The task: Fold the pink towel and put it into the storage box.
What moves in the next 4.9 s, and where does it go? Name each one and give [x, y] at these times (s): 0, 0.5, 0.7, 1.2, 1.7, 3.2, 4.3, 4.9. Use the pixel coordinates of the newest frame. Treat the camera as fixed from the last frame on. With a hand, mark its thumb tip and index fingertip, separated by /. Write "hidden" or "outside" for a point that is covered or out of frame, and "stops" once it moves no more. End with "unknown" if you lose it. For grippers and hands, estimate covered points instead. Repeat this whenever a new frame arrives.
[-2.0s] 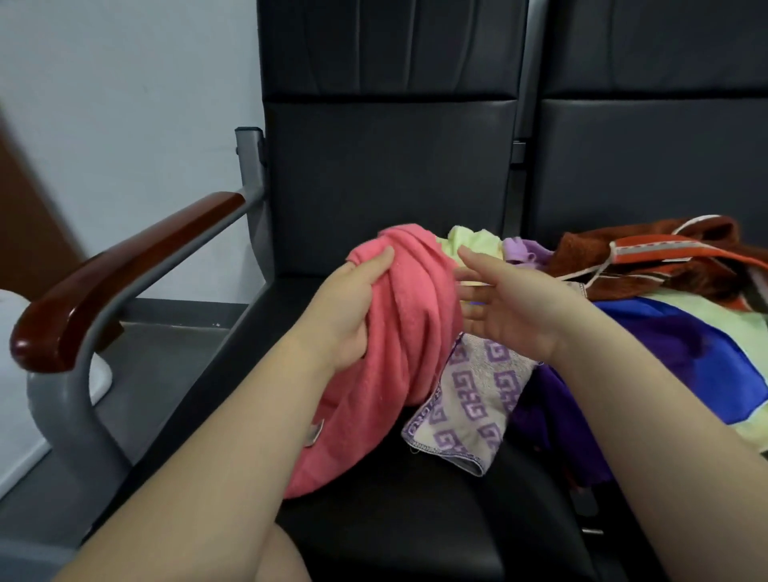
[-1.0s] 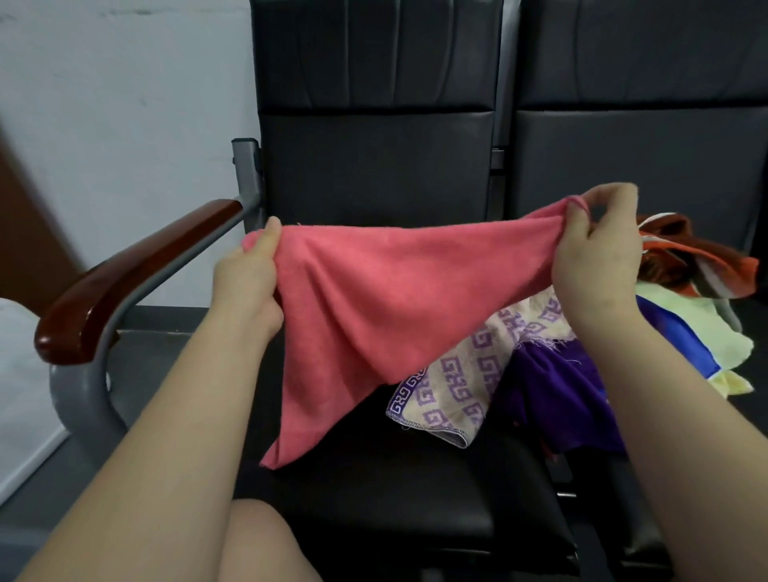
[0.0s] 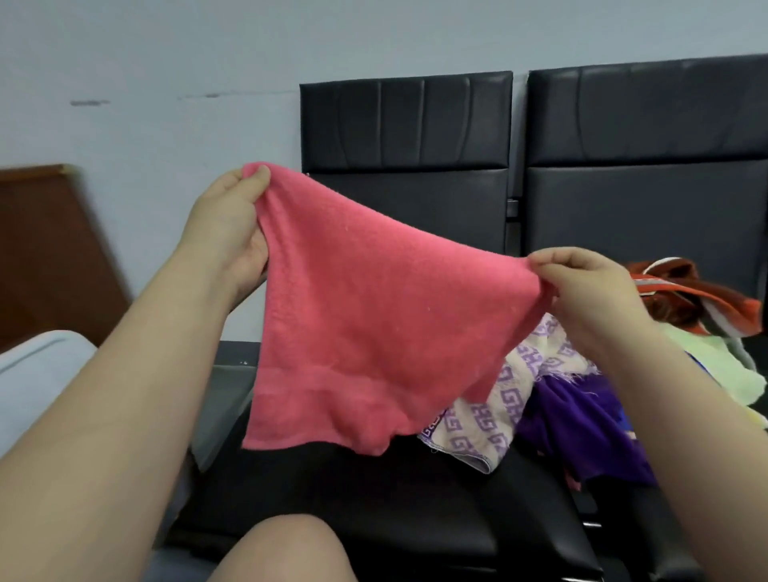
pink towel: [374, 318] [426, 279] [429, 268] [428, 319] [422, 279] [478, 372] [487, 349] [477, 302]
left hand: [267, 175]/[278, 171] [275, 152]/[275, 148] [280, 152]/[252, 133] [286, 164]/[281, 146] [268, 156]/[264, 124] [410, 282]/[407, 285] [459, 306]/[462, 292] [416, 200]/[421, 216]
right hand: [533, 268]/[529, 260] [581, 172]/[558, 154] [592, 153]/[574, 116] [584, 146]/[574, 148] [592, 149]/[590, 110] [524, 276]/[514, 283] [527, 227]/[506, 229] [571, 189]/[552, 183]

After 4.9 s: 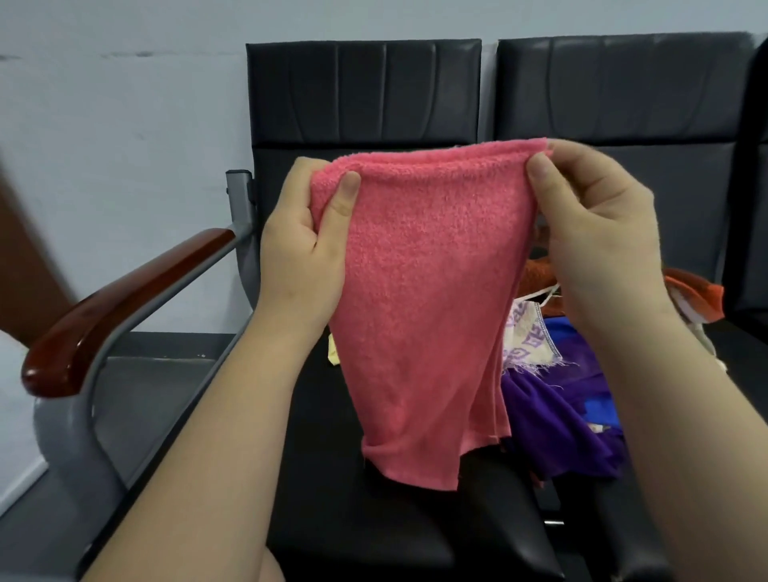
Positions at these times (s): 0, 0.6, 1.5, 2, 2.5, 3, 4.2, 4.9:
pink towel: [430, 294] [412, 310] [468, 348] [430, 352] [410, 346] [408, 343] [439, 336] [351, 360]
left hand: [354, 169]/[360, 189] [339, 105]/[338, 144] [418, 306]/[435, 303] [403, 261]/[442, 270] [368, 281]/[381, 286] [373, 306]/[364, 264] [410, 294]/[410, 291] [272, 314]/[282, 326]
right hand: [538, 158]/[517, 151] [534, 139]/[512, 138] [524, 193]/[500, 194] [483, 256]/[475, 266] [455, 282]/[459, 251] [458, 295]/[452, 260] [484, 272]/[483, 270] [377, 321]/[373, 323]

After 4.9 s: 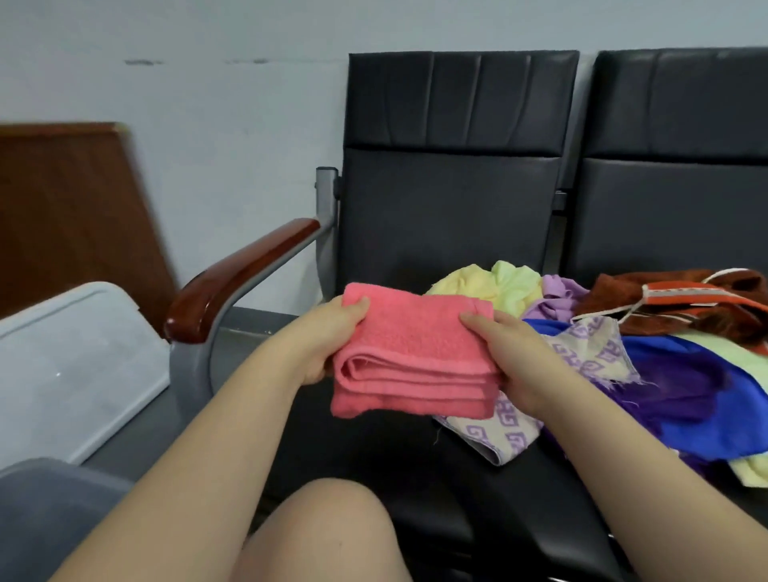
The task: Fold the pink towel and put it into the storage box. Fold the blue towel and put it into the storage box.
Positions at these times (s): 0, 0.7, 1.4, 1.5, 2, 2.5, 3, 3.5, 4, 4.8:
pink towel: [415, 352] [216, 432] outside outside outside outside outside hidden hidden hidden
white cloth with purple pattern: [528, 402] [528, 402] [528, 402] [528, 402] [528, 402] [528, 402] [528, 402] [514, 391] [509, 376] [503, 344]
dark purple towel: [654, 390] [654, 390] [654, 390] [654, 390] [654, 390] [654, 390] [654, 390] [654, 390] [654, 390] [615, 399]
left hand: [369, 296]/[374, 308] [8, 571]/[78, 479] outside outside outside outside [267, 396]/[254, 368] [508, 344]/[508, 336] [489, 343]/[485, 346] [538, 380]/[533, 380]
right hand: [461, 313]/[455, 316] [138, 398]/[166, 375] outside/[146, 575] outside outside outside [268, 387]/[269, 378] [515, 338]/[518, 318] [590, 339]/[606, 319] [574, 361]/[593, 366]

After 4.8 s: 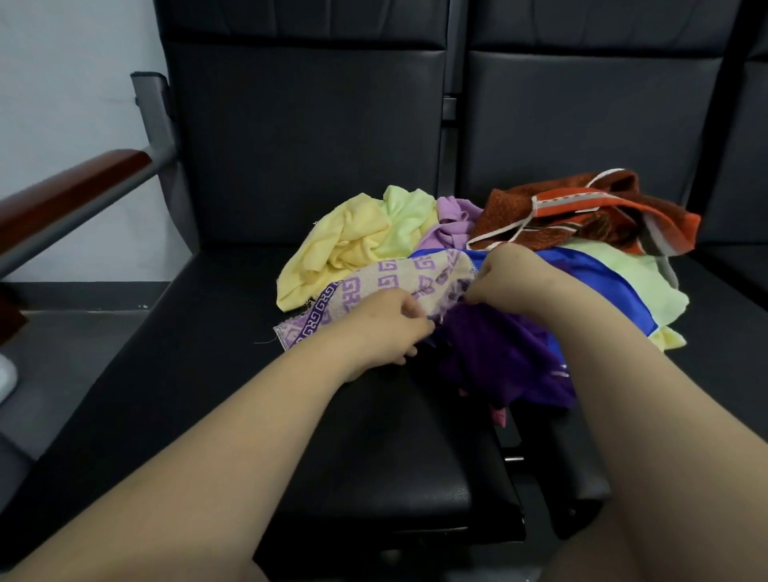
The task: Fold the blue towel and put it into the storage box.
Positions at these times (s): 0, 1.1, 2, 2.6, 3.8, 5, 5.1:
blue towel: [606, 288] [555, 294] [349, 252] [357, 287] [371, 229] [384, 196] [399, 180]
white cloth with purple pattern: [384, 288] [373, 270] [326, 275] [282, 281] stops
dark purple towel: [498, 354] [343, 360] [317, 361] stops
left hand: [431, 322]/[426, 322] [335, 263]/[317, 216] [311, 184]/[352, 181] [251, 209]/[257, 226] [218, 169]/[207, 161] [171, 135]/[169, 135] [157, 112]/[154, 119]
right hand: [467, 292]/[487, 294] [454, 268]/[463, 266] [386, 250]/[375, 297] [460, 253]/[457, 245] [542, 158]/[541, 155] [592, 132]/[574, 149] [613, 115]/[591, 133]

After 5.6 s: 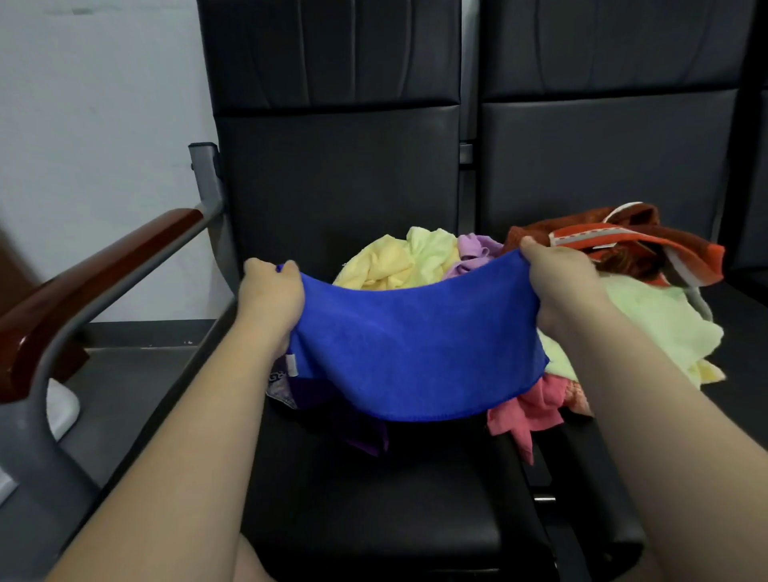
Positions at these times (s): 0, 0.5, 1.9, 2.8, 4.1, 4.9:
blue towel: [414, 346] [424, 377] [453, 355] [459, 342] [435, 217] [415, 278]
left hand: [287, 260]/[278, 272] [397, 247]/[417, 274] [442, 317]/[430, 304] [409, 259]/[416, 257] [339, 132]/[301, 94] [311, 141]/[317, 160]
right hand: [522, 232]/[514, 247] [416, 258]/[416, 286] [431, 258]/[436, 254] [425, 256]/[416, 257] [571, 87]/[529, 99] [484, 115]/[456, 141]

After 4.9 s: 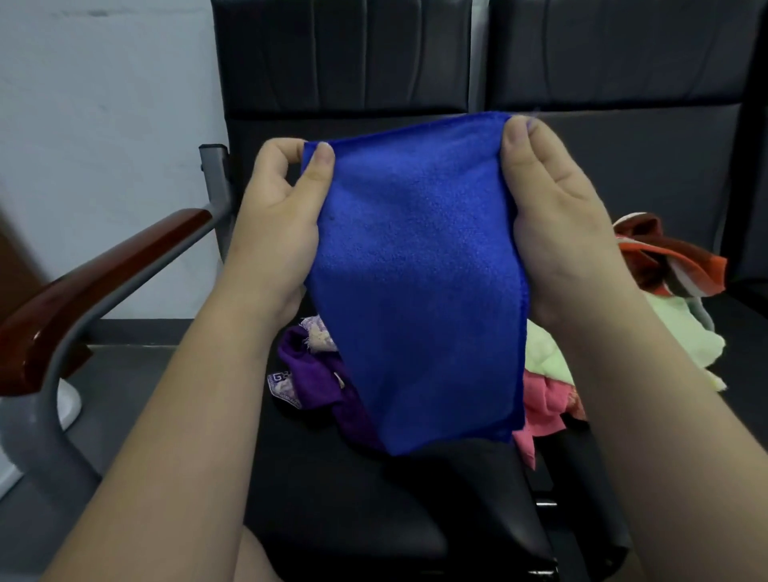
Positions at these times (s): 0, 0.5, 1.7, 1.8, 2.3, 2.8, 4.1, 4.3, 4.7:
blue towel: [426, 282] [497, 356] [413, 322] [421, 314] [426, 300] [420, 285] [350, 297] [223, 346] outside
left hand: [329, 148]/[334, 166] [377, 231]/[462, 264] [366, 274]/[347, 241] [360, 279]/[350, 243] [354, 257]/[359, 241] [345, 224]/[356, 232] [251, 216]/[257, 258] [71, 285]/[97, 321] outside
right hand: [498, 127]/[471, 151] [552, 160]/[550, 207] [463, 273]/[459, 239] [464, 263]/[461, 232] [478, 245]/[479, 206] [489, 214]/[487, 221] [423, 236]/[416, 266] [295, 259]/[312, 294] outside

